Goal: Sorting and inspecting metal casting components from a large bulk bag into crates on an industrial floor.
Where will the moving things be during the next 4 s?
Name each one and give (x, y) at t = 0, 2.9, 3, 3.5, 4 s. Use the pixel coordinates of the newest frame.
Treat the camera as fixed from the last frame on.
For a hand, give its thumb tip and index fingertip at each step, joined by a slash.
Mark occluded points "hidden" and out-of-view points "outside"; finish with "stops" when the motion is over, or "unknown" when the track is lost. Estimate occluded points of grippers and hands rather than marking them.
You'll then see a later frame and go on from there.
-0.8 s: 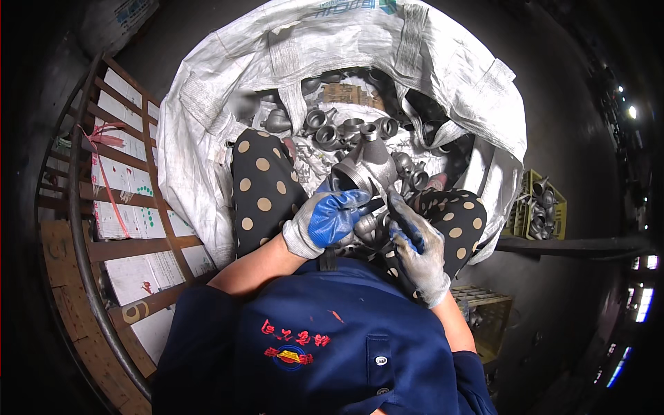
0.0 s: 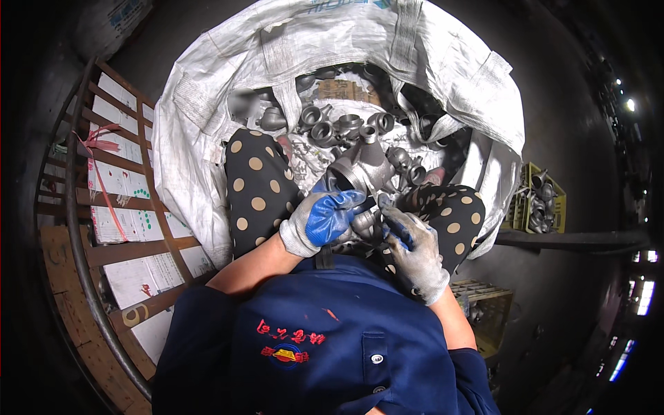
grey metal valve casting: (362, 170) (372, 186) (374, 186) (380, 197) (382, 195)
thin metal hand file: (378, 211) (418, 184) (431, 183) (417, 180) (427, 181)
left hand: (348, 208)/(357, 204) (359, 211)/(372, 196) (351, 207)/(365, 194) (356, 222)/(369, 211) (348, 228)/(361, 216)
right hand: (390, 230)/(384, 211) (404, 201)/(397, 175) (410, 199)/(401, 177) (407, 210)/(405, 185) (415, 195)/(408, 175)

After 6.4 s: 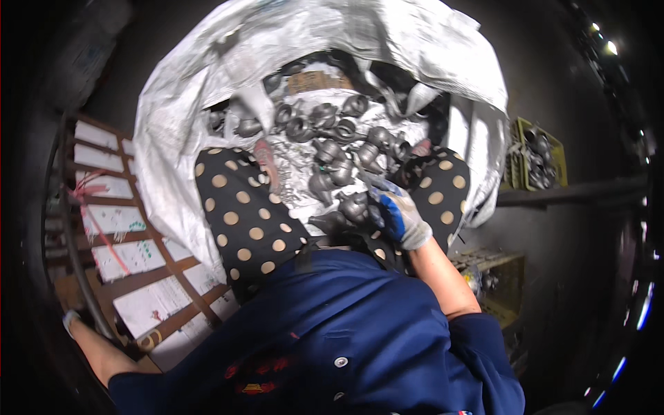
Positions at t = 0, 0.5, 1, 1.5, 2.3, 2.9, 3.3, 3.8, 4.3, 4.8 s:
thin metal hand file: (368, 183) (479, 228) hidden hidden hidden (431, 169) (424, 170) (427, 166) (394, 122) (387, 131)
grey metal valve casting: (322, 187) (322, 187) (322, 187) (322, 187) (322, 187) (321, 163) (328, 179) (345, 156) (341, 170) (337, 177)
right hand: (371, 199)/(360, 188) (474, 249)/(476, 230) (447, 302)/(453, 295) (450, 298)/(454, 292) (472, 284)/(473, 275) (432, 197)/(423, 184) (422, 194)/(414, 179) (420, 184)/(413, 167) (373, 149)/(368, 127) (358, 159)/(354, 136)

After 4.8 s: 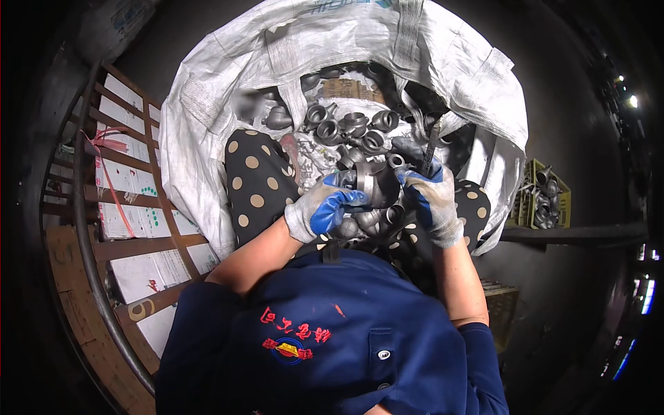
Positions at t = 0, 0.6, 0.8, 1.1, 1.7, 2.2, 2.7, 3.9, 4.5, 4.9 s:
thin metal hand file: (431, 151) (417, 179) (408, 182) (408, 183) (407, 184) (415, 182) (404, 193) (424, 171) (441, 158) (425, 169)
grey metal valve casting: (375, 184) (373, 181) (370, 182) (370, 184) (370, 182) (372, 183) (374, 185) (382, 192) (388, 184) (390, 178)
left hand: (360, 205)/(373, 200) (363, 204)/(372, 188) (360, 194)/(368, 183) (361, 193)/(369, 182) (362, 194)/(369, 182) (363, 202)/(373, 189) (365, 202)/(372, 188) (367, 206)/(376, 191) (384, 209)/(396, 180) (350, 184)/(358, 170)
right hand: (401, 171)/(399, 149) (420, 205)/(419, 179) (410, 215)/(411, 189) (412, 213)/(411, 187) (416, 212)/(411, 186) (413, 208)/(413, 184) (415, 217)/(413, 191) (406, 198)/(407, 169) (416, 164)/(410, 164) (430, 168)/(418, 161)

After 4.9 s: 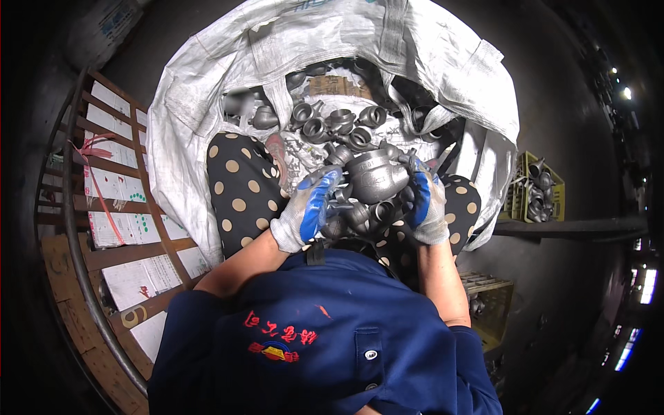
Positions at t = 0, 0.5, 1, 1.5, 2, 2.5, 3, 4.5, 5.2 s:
thin metal hand file: (411, 166) (402, 164) (392, 162) (367, 184) (367, 192) (366, 191) (380, 183) (405, 172) (403, 177)
grey metal valve casting: (375, 176) (372, 195) (353, 169) (345, 163) (342, 162) (341, 164) (341, 175) (369, 192) (352, 175)
left hand: (333, 183)/(343, 169) (339, 192)/(354, 183) (345, 198)/(358, 184) (337, 201)/(348, 185) (337, 202)/(347, 182) (318, 188)/(340, 176) (337, 190)/(345, 181) (345, 215)/(355, 194) (302, 159)/(317, 154)
right hand: (416, 165)/(404, 158) (406, 167)/(395, 166) (404, 198)/(403, 168) (382, 217)/(380, 195) (383, 223)/(375, 197) (384, 222)/(380, 199) (391, 219)/(392, 192) (405, 168)/(393, 172) (400, 175)/(396, 182)

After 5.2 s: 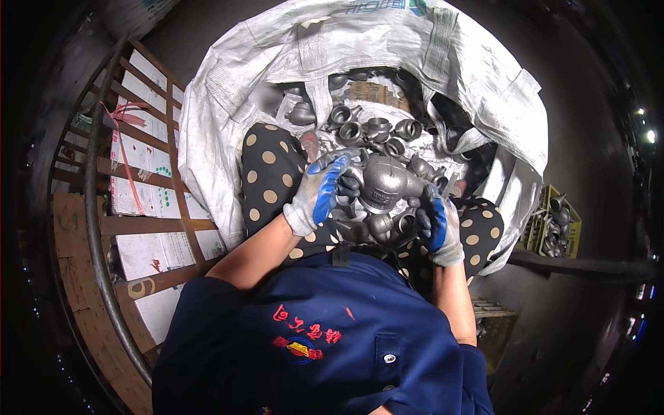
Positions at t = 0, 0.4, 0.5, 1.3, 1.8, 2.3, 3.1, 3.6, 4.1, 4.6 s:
thin metal hand file: (435, 193) (436, 189) (433, 192) (437, 172) (407, 186) (400, 187) (401, 188) (401, 192) stops
grey metal valve casting: (387, 184) (390, 183) (396, 182) (379, 161) (372, 162) (371, 166) (370, 167) (370, 170) stops
left hand: (341, 160)/(355, 158) (354, 157)/(366, 151) (351, 154)/(366, 146) (351, 165)/(377, 153) (348, 190)/(360, 181) (364, 218)/(367, 189) (366, 227)/(372, 195) (366, 230)/(373, 197) (367, 222)/(370, 190) (353, 199)/(367, 187)
right hand: (433, 191)/(427, 197) (423, 197)/(409, 201) (429, 195)/(417, 199) (428, 195)/(422, 181) (413, 223)/(415, 197) (405, 227)/(405, 194) (406, 231)/(404, 200) (413, 235)/(412, 203) (415, 233)/(411, 206) (424, 231)/(418, 204)

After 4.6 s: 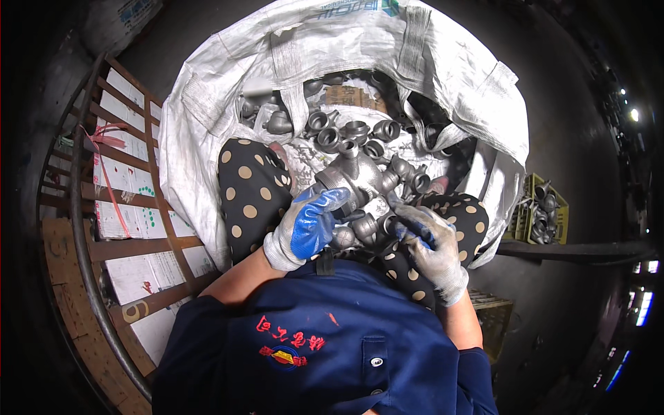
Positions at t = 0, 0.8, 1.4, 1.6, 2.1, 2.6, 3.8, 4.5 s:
thin metal hand file: (385, 199) (381, 208) (382, 209) (383, 211) (387, 214) (387, 212) (362, 206) (425, 204)
grey metal valve casting: (351, 178) (352, 196) (353, 196) (355, 197) (356, 198) (357, 199) (364, 197) (358, 196)
left hand: (334, 207)/(347, 194) (326, 193)/(344, 188) (329, 190)/(349, 186) (332, 185)/(351, 186) (328, 195)/(344, 189) (335, 195)/(353, 192) (353, 216)/(361, 195) (348, 208)/(356, 172)
right hand: (407, 234)/(398, 208) (419, 236)/(398, 208) (421, 236)/(399, 203) (417, 242)/(397, 209) (420, 239)/(407, 215) (420, 236)/(406, 213) (380, 239)/(376, 210) (400, 219)/(395, 202)

